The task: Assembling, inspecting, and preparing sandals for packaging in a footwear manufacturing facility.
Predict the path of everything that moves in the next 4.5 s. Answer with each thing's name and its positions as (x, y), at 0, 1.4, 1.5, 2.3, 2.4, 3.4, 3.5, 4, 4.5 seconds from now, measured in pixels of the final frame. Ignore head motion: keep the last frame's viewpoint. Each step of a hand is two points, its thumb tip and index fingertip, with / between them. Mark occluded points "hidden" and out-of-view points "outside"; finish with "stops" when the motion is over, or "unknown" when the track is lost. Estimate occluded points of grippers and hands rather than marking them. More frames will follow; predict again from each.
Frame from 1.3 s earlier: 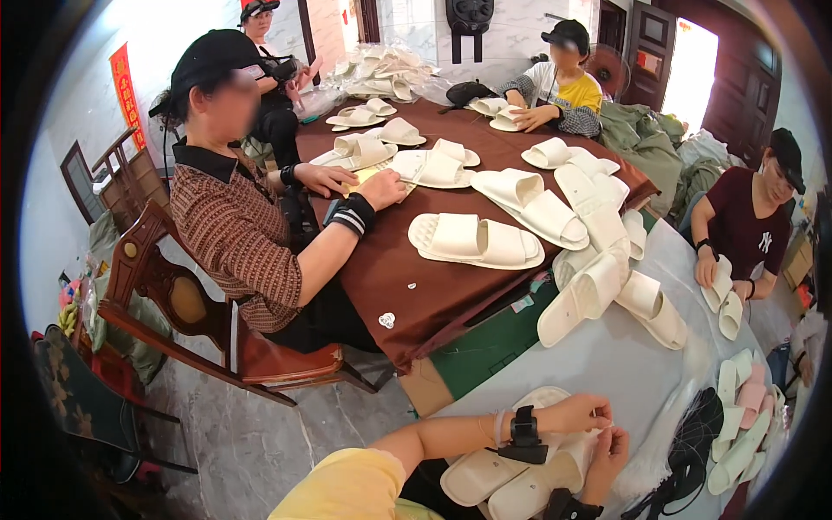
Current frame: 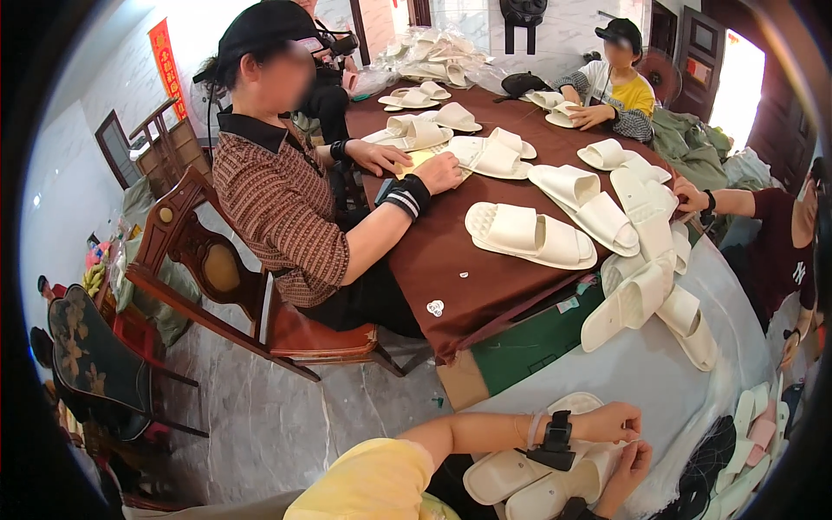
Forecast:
thin clear plastic tag fastener: (634, 441) (634, 437) (632, 438) (633, 439) (632, 438) (625, 437) (624, 437) (619, 434) (633, 439)
right hand: (634, 444)/(629, 449) (633, 443)/(628, 447) (632, 444)/(628, 448) (634, 447)/(629, 452) (633, 445)/(629, 447) (624, 446)/(624, 445) (622, 445)/(623, 444) (617, 442)/(619, 439) (628, 449)/(626, 449)

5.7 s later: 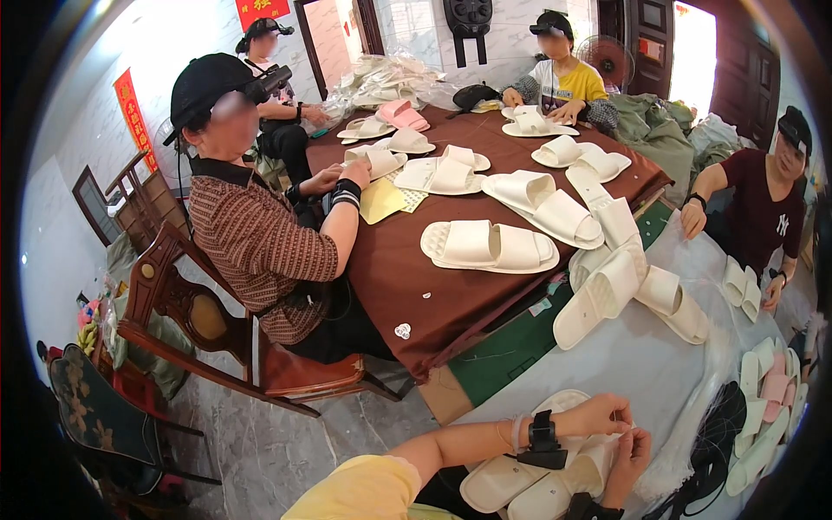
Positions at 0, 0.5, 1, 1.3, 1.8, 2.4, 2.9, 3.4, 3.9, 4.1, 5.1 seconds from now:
thin clear plastic tag fastener: (632, 428) (630, 428) (622, 427) (612, 427) (616, 419) (628, 425) (624, 429) stops
left hand: (625, 429)/(624, 424) (623, 431)/(623, 426) (619, 425)/(618, 422) (609, 428)/(606, 425) (615, 414)/(612, 412) (625, 425)/(622, 422) (617, 432)/(617, 427) (620, 424)/(618, 423) (620, 417)/(623, 412) (616, 428)/(619, 424) (619, 425)/(616, 422)
right hand: (630, 434)/(627, 438) (629, 434)/(626, 440) (621, 433)/(621, 433) (614, 433)/(615, 431) (647, 442)/(646, 439) (626, 433)/(626, 434) (622, 436)/(622, 438) (624, 434)/(623, 435) (619, 434)/(620, 435) stops

